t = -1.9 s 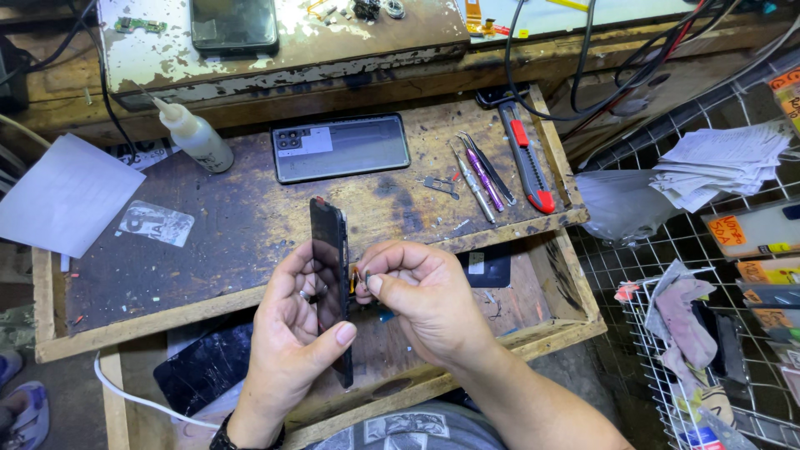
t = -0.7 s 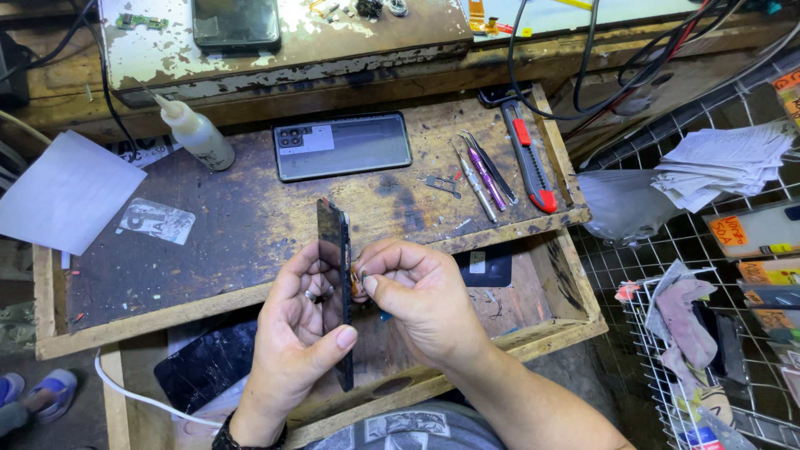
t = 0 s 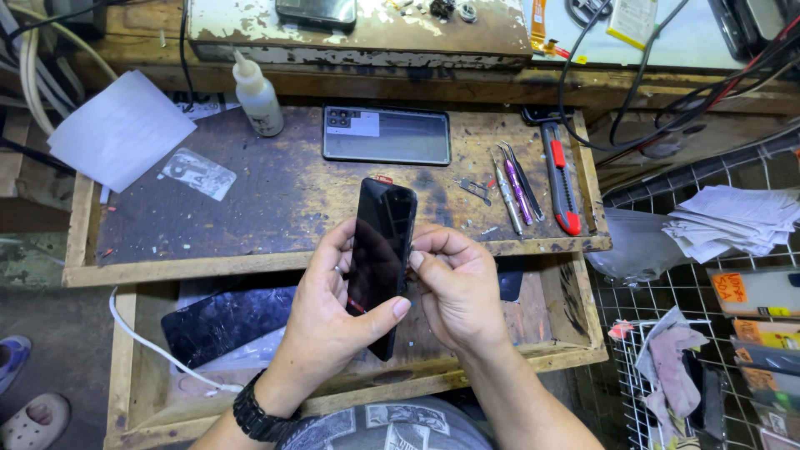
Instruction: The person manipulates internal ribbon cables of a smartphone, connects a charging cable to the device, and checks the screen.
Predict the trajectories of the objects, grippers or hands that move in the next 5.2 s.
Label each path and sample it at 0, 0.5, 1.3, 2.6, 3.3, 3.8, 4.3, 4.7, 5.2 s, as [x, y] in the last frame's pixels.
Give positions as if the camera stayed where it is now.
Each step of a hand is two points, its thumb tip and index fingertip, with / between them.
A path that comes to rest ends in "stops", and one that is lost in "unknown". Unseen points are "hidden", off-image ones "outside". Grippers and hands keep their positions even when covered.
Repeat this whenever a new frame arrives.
black smartphone with open back: [381, 265] [380, 267] [379, 286] [388, 308] [391, 314] [392, 314] [395, 316] stops
left hand: [400, 305]/[364, 220] [400, 305]/[363, 219] [375, 318]/[387, 236] [366, 328]/[408, 273] [373, 334]/[412, 282] [369, 330]/[414, 277] [374, 335]/[419, 277] [361, 333]/[413, 282] [366, 339]/[418, 285]
right hand: [415, 255]/[418, 243] [414, 260]/[417, 249] [412, 273]/[411, 260] [398, 291]/[397, 271] [404, 287]/[407, 279] [403, 297]/[405, 272] [416, 304]/[403, 276] [418, 306]/[406, 276] [419, 309]/[411, 276]

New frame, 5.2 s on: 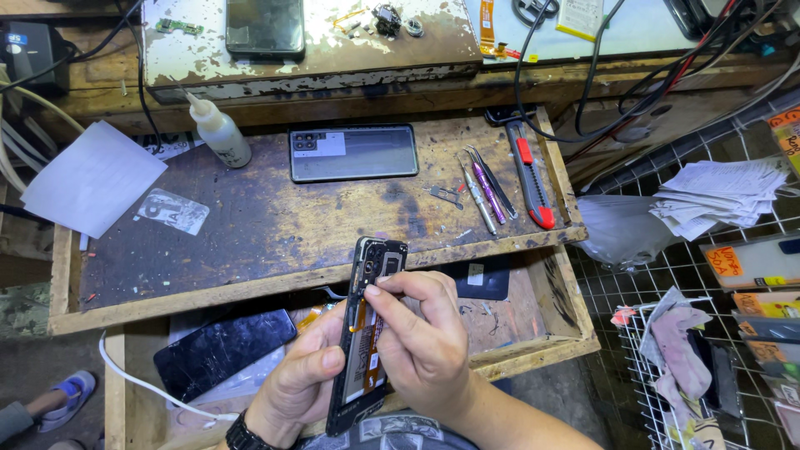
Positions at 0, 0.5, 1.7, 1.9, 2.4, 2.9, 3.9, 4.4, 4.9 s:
black smartphone with open back: [365, 334] [367, 330] [347, 265] [344, 257] [344, 267] [358, 258] [338, 250] [337, 250] [334, 243]
white charging cable: [140, 382] [140, 382] [140, 382] [140, 382] [136, 383] [111, 390] [95, 401] [101, 392] [101, 394]
left hand: [331, 356]/[389, 296] [343, 356]/[385, 284] [256, 373]/[248, 333] [168, 436]/[160, 402] [181, 435]/[199, 417] [233, 420]/[235, 386] [294, 377]/[287, 373] [303, 370]/[294, 406] [302, 367]/[293, 394]
right hand: [386, 320]/[371, 289] [398, 318]/[370, 288] [371, 315]/[358, 286] [369, 300]/[356, 279] [370, 303]/[356, 287] [365, 312]/[363, 278] [350, 302]/[344, 270] [348, 303]/[342, 270] [334, 317]/[330, 264]

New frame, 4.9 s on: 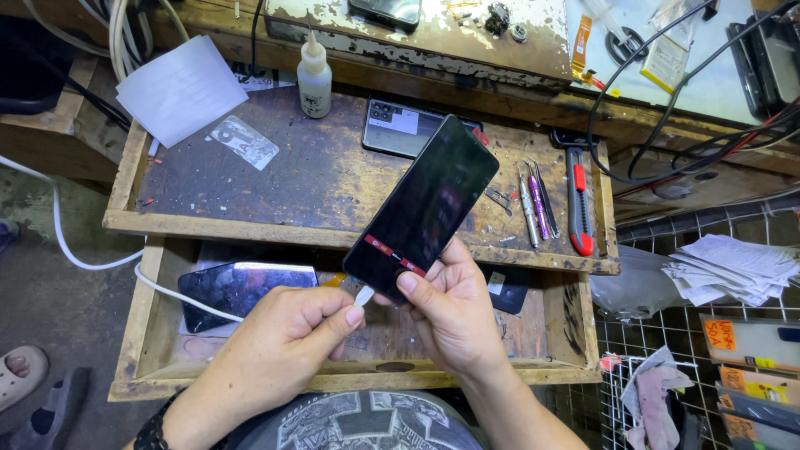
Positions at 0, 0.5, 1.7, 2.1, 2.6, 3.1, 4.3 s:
black smartphone with open back: [421, 210] [418, 207] [426, 200] [443, 189] [444, 181] [443, 179] [393, 212]
white charging cable: [152, 285] [153, 283] [155, 281] [156, 276] [155, 268] [161, 267] [198, 264]
left hand: [359, 314]/[339, 337] [362, 308]/[354, 332] [372, 291]/[359, 316] [378, 284]/[377, 283] [378, 282]/[375, 297] [382, 271]/[385, 283] [350, 188]/[412, 199]
right hand: [404, 276]/[407, 229] [400, 273]/[404, 224] [404, 265]/[409, 219] [416, 266]/[431, 209] [413, 237]/[416, 209] [411, 230]/[411, 205] [383, 255]/[370, 232]

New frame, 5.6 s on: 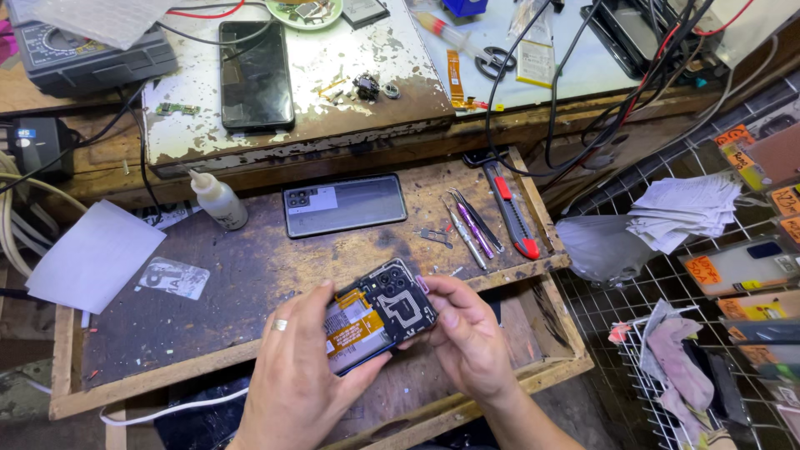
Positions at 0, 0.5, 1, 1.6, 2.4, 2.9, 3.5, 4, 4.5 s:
black smartphone with open back: [365, 321] [355, 323] [352, 328] [352, 328] [354, 328] [295, 306] [282, 305] stops
white charging cable: [160, 413] [167, 398] [166, 395] [166, 387] [174, 385] [129, 409] [135, 415] [135, 415] [153, 419]
left hand: [379, 360]/[325, 282] [370, 361]/[345, 292] [365, 362]/[347, 301] [364, 360]/[342, 301] [365, 360]/[345, 297] [259, 308]/[317, 281] [232, 301]/[309, 272] stops
right hand: [450, 312]/[423, 279] [389, 338]/[386, 297] [385, 341]/[374, 308] [384, 342]/[371, 309] [383, 344]/[374, 308] [435, 269]/[434, 233] [412, 275]/[416, 253] [406, 280]/[410, 261] [408, 285]/[410, 268]

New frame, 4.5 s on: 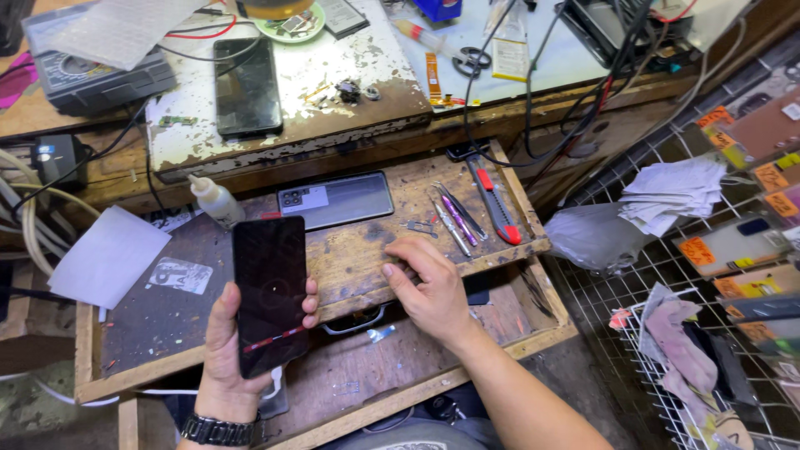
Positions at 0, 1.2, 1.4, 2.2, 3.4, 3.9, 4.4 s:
white charging cable: [152, 392] [112, 431] [105, 441] [103, 442] [111, 427] stops
right hand: [388, 268]/[390, 252] [390, 276]/[394, 261] [390, 278]/[394, 265] [386, 279]/[390, 268] stops

